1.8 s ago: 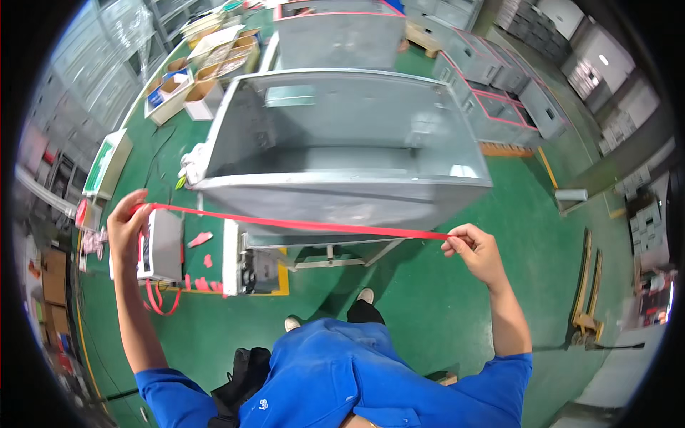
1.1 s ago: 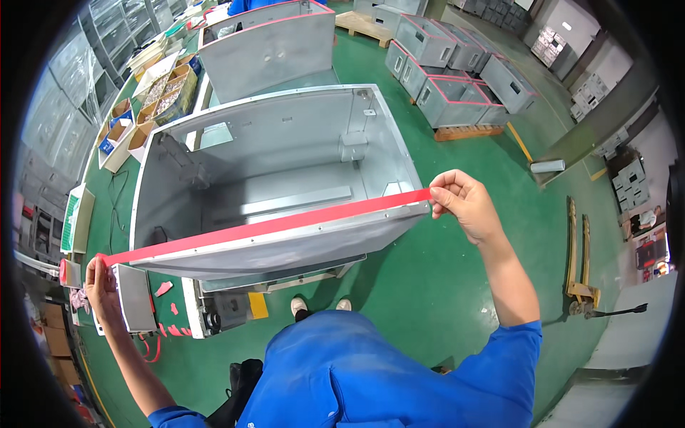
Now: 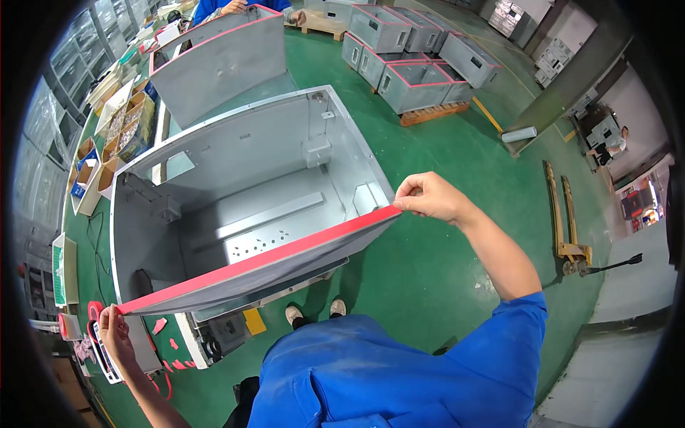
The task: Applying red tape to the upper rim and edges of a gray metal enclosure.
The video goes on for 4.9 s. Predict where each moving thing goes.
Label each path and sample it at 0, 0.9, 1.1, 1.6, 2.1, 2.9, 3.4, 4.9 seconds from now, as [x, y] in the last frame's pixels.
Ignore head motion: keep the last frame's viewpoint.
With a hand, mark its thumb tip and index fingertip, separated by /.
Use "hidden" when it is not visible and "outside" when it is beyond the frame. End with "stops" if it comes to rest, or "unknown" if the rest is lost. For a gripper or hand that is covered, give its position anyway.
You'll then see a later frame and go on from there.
red tape strip: [260, 260] [261, 260] [262, 259] [258, 262] [251, 267] [240, 269] [239, 269] [215, 273]
left hand: [110, 307]/[111, 310] [110, 308]/[112, 312] [110, 306]/[111, 310] [110, 308]/[111, 311] [114, 309]/[114, 309] [120, 305]/[121, 309] [120, 305]/[121, 309] [125, 300]/[125, 302]
right hand: [398, 203]/[400, 204] [397, 204]/[401, 204] [398, 205]/[400, 204] [398, 206]/[400, 203] [402, 199]/[399, 197] [409, 196]/[406, 193] [414, 194]/[417, 186] [310, 260]/[292, 239]

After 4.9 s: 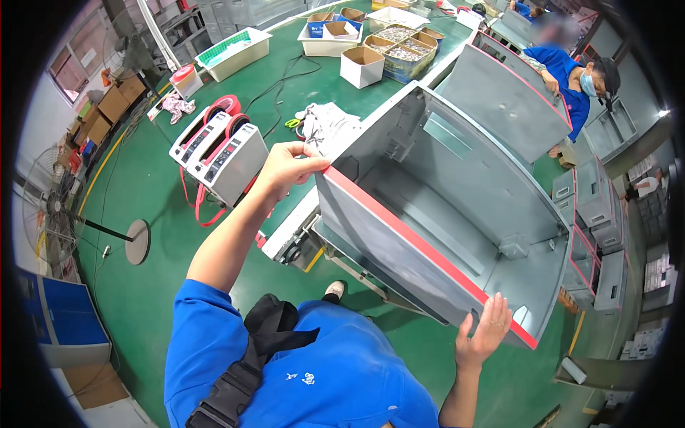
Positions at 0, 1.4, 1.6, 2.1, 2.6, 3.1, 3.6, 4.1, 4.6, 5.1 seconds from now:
gray metal enclosure: [439, 214] [439, 214] [439, 214] [439, 214] [439, 214] [439, 214] [439, 214] [448, 235] [459, 227] [459, 235]
red tape strip: [430, 253] [421, 246] [419, 242] [419, 240] [426, 250] stops
left hand: [327, 161]/[321, 160] [326, 165]/[320, 163] [326, 165]/[319, 163] [330, 164]/[322, 165] [294, 159]/[290, 148] [303, 166]/[312, 151] [326, 158]/[342, 154] [338, 213]/[353, 217] [390, 313]/[417, 270] [384, 207]/[394, 177]
right hand: [476, 316]/[493, 299] [410, 267]/[420, 242] [410, 267]/[421, 242] [411, 267]/[423, 241] [410, 264]/[421, 242] [319, 192]/[333, 166] [508, 331]/[529, 334] [558, 324]/[565, 316] [535, 287]/[552, 280] [337, 307]/[342, 298]

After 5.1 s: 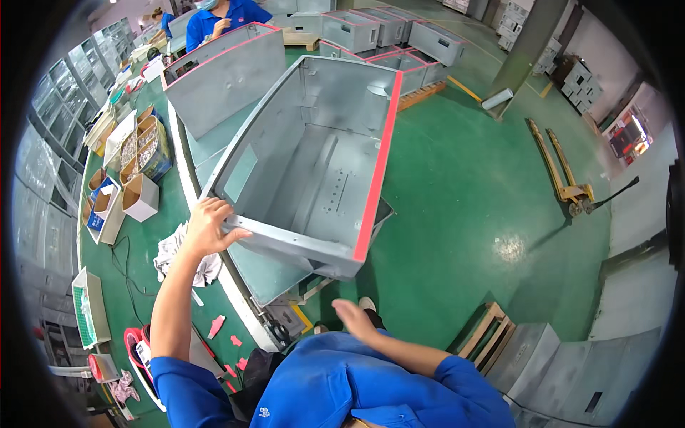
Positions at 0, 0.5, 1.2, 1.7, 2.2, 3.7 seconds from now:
gray metal enclosure: [310, 177] [347, 200] [339, 185] [306, 192] stops
red tape strip: [198, 413] [198, 413] [198, 413] [198, 413] [205, 401] [363, 254]
left hand: [250, 238]/[229, 219] [294, 284]/[302, 218] [321, 236]/[295, 225] [188, 320]/[179, 315] [196, 405]/[195, 408] [229, 351]/[229, 349]
right hand: [338, 309]/[333, 302] [387, 279]/[365, 272] [460, 235]/[453, 242] [352, 214]/[357, 222] [380, 286]/[383, 292] [463, 177]/[460, 174]

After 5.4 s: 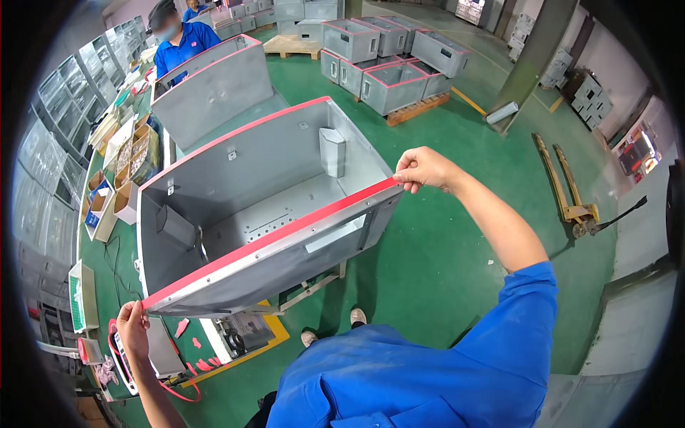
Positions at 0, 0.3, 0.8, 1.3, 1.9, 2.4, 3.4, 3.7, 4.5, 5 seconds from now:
red tape strip: [272, 238] [278, 240] [280, 241] [281, 240] [282, 239] [280, 241] [249, 250] [247, 252] [253, 250] [254, 250]
right hand: [395, 175]/[399, 175] [399, 180]/[403, 182] [397, 185]/[401, 187] [398, 185]/[401, 186] [399, 185]/[402, 185] [399, 185]/[402, 185] [404, 183]/[409, 184] stops

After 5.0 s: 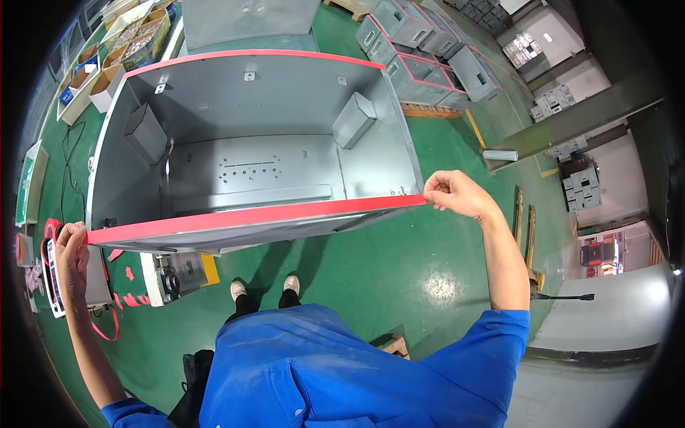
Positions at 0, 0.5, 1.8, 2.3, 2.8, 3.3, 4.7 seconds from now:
red tape strip: [256, 216] [255, 213] [254, 213] [253, 229] [254, 229] [255, 219] [263, 199]
left hand: [78, 227]/[77, 235] [78, 226]/[77, 235] [80, 226]/[78, 237] [78, 230]/[75, 243] [79, 232]/[76, 242] [84, 227]/[81, 236] [93, 225]/[91, 229]

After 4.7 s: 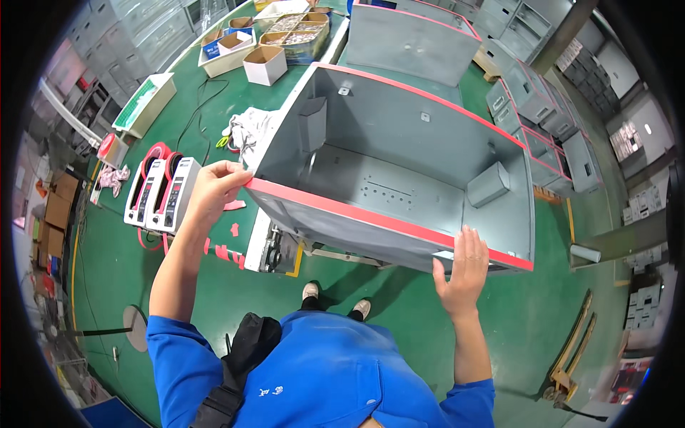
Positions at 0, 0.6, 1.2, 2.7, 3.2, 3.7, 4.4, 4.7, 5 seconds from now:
gray metal enclosure: [391, 180] [391, 180] [391, 180] [391, 180] [400, 182] [406, 179] stops
red tape strip: [387, 223] [378, 215] [365, 215] [471, 227] stops
left hand: [247, 173]/[241, 174] [255, 173]/[247, 176] [257, 174]/[252, 179] [247, 175]/[264, 161] [274, 181]/[292, 173] [377, 243]/[392, 220] [362, 238]/[371, 235] [364, 265]/[381, 266] [358, 273]/[384, 273]
right hand: [441, 260]/[460, 234] [444, 260]/[462, 233] [358, 238]/[363, 202] [464, 257]/[488, 244] [545, 227]/[543, 220] [519, 178]/[527, 171] [401, 279]/[395, 267] [397, 276]/[397, 270] [397, 272]/[394, 268]

